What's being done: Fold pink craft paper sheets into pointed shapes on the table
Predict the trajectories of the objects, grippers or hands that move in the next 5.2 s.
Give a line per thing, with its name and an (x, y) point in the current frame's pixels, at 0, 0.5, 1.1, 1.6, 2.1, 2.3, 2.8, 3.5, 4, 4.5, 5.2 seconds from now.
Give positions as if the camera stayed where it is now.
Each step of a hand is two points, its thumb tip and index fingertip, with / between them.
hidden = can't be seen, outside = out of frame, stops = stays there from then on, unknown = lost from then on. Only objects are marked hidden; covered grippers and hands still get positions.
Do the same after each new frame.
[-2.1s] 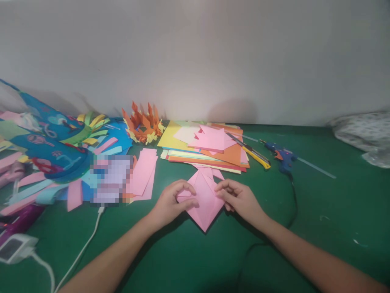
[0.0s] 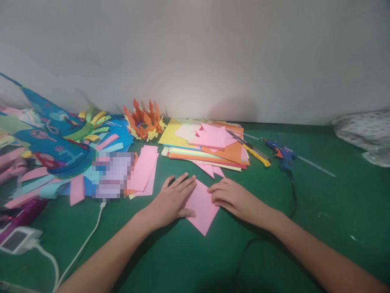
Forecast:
pink folded paper sheet: (201, 207) (200, 205) (201, 205) (200, 205) (200, 205) (200, 205) (200, 206) (201, 206) (197, 192) stops
left hand: (196, 214)/(199, 186) (206, 229)/(198, 204) (200, 227)/(199, 202) (183, 205)/(197, 205) (195, 229)/(192, 208) (197, 233)/(191, 212) (198, 209)/(198, 191) (196, 231)/(197, 201) (187, 194)/(188, 191) (175, 204)/(174, 209) (178, 202)/(181, 209)
right hand: (214, 199)/(215, 205) (205, 223)/(211, 225) (216, 199)/(224, 202) (219, 196)/(219, 200) (213, 224)/(204, 206) (214, 226)/(203, 205) (208, 220)/(203, 201) (210, 229)/(204, 199) (211, 196)/(209, 195) (210, 192)/(204, 186) (210, 192)/(201, 190)

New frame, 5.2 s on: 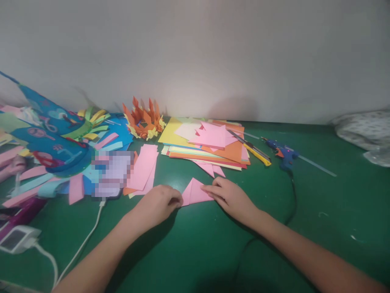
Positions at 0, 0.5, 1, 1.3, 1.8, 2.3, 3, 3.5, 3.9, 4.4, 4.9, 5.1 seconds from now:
pink folded paper sheet: (196, 194) (196, 194) (195, 194) (195, 194) (199, 193) (197, 200) (198, 205) (199, 203) (208, 190) (211, 184) (206, 190) (205, 190)
left hand: (177, 201)/(180, 209) (176, 202)/(180, 209) (180, 201)/(181, 202) (186, 197)/(190, 192) (194, 191)/(196, 182) (195, 194)/(198, 188) (198, 195)/(192, 196) (202, 193)/(191, 182) (200, 188)/(191, 182) (193, 187)/(186, 182) (198, 198)/(193, 185) (198, 198)/(193, 187)
right hand: (210, 191)/(201, 190) (214, 191)/(201, 189) (219, 192)/(200, 188) (218, 191)/(200, 188) (218, 193)/(204, 188) (218, 189)/(209, 182) (217, 186)/(219, 193) (215, 190)/(211, 188) (216, 185)/(217, 190) (219, 180)/(219, 185) (214, 187)/(213, 189) (212, 188)/(212, 185)

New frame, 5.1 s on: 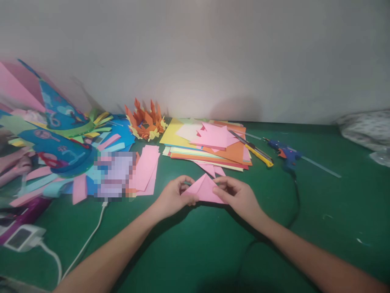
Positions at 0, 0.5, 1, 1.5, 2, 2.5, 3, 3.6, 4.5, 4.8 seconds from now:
pink folded paper sheet: (206, 190) (199, 186) (199, 185) (201, 187) (201, 187) (202, 188) (203, 195) stops
left hand: (200, 199)/(194, 188) (189, 191)/(192, 180) (192, 190)/(193, 194) (192, 190)/(193, 193) (191, 190)/(193, 192) (193, 190)/(192, 190) (199, 199)/(199, 192) (194, 190)/(195, 191) (195, 191)/(196, 192) (195, 194)/(196, 199)
right hand: (214, 189)/(213, 185) (211, 193)/(202, 193) (216, 196)/(200, 198) (223, 213)/(227, 229) (226, 210)/(226, 226) (222, 185)/(215, 182) (211, 197)/(206, 186) (212, 193)/(209, 192) (211, 192)/(210, 195) (213, 196)/(212, 200)

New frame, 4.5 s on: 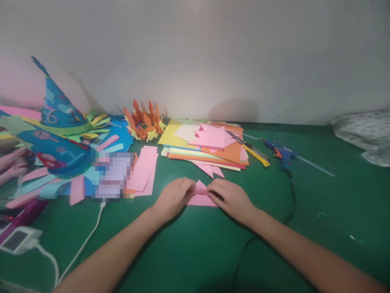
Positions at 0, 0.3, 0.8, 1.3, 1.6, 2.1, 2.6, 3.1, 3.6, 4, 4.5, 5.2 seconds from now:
left hand: (193, 190)/(194, 192) (193, 194)/(194, 199) (192, 190)/(192, 194) (191, 191)/(191, 196) (190, 194)/(192, 199) (192, 197)/(192, 201) (197, 190)/(195, 191) (193, 194)/(194, 197) (192, 196)/(194, 200) (195, 200)/(195, 200) (198, 204)/(198, 206) (194, 205)/(199, 208)
right hand: (209, 191)/(208, 194) (211, 196)/(210, 199) (210, 193)/(207, 194) (210, 192)/(211, 197) (213, 193)/(207, 196) (212, 197)/(206, 197) (209, 191)/(207, 193) (212, 196)/(206, 196) (209, 201)/(205, 201) (209, 204)/(203, 202) (210, 206)/(204, 204) (211, 200)/(202, 198)

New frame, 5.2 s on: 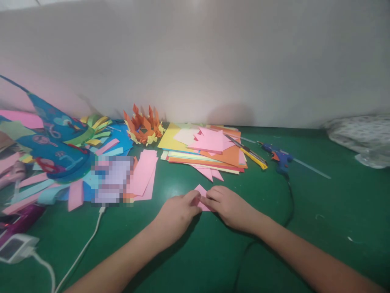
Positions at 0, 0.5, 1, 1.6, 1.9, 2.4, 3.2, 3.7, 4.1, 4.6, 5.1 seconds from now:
pink folded paper sheet: (202, 199) (203, 200) (202, 199) (202, 203) (207, 193) (221, 180) (226, 182) stops
pink creased paper sheet: (211, 141) (211, 141) (211, 141) (211, 141) (211, 141) (211, 141) (211, 141) (209, 141) (206, 155) (200, 192) (194, 200)
left hand: (194, 209)/(199, 211) (191, 212)/(197, 212) (193, 202)/(199, 207) (222, 182)/(230, 178) (217, 177)/(223, 176) (220, 176)/(224, 173) (238, 252)/(234, 217) (238, 258)/(244, 262) (227, 229)/(230, 205) (185, 174)/(191, 180) (188, 193)/(189, 185)
right hand: (211, 204)/(202, 202) (218, 199)/(210, 202) (211, 212)/(200, 205) (206, 211)/(203, 205) (211, 199)/(208, 196) (219, 181)/(220, 178) (237, 175)/(230, 174) (225, 151)/(215, 144) (224, 145)/(217, 143) (213, 188)/(213, 182) (219, 186)/(215, 188)

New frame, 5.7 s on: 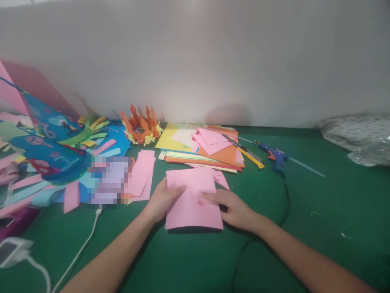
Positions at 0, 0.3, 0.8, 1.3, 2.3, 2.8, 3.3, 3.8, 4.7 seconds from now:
pink creased paper sheet: (193, 198) (195, 198) (195, 192) (198, 203) (206, 204) (204, 202) (208, 208) (213, 208) (209, 201)
left hand: (186, 185)/(184, 176) (190, 191)/(184, 177) (187, 187)/(176, 168) (192, 192)/(194, 202) (201, 196)/(202, 199) (194, 191)/(200, 196) (206, 210)/(196, 207) (201, 209)/(208, 207) (201, 204)/(202, 196)
right hand: (211, 207)/(196, 196) (210, 206)/(199, 201) (212, 199)/(205, 199) (211, 197)/(215, 202) (210, 203)/(206, 201) (208, 205)/(207, 205) (212, 210)/(206, 215) (216, 222)/(206, 199) (214, 204)/(208, 188)

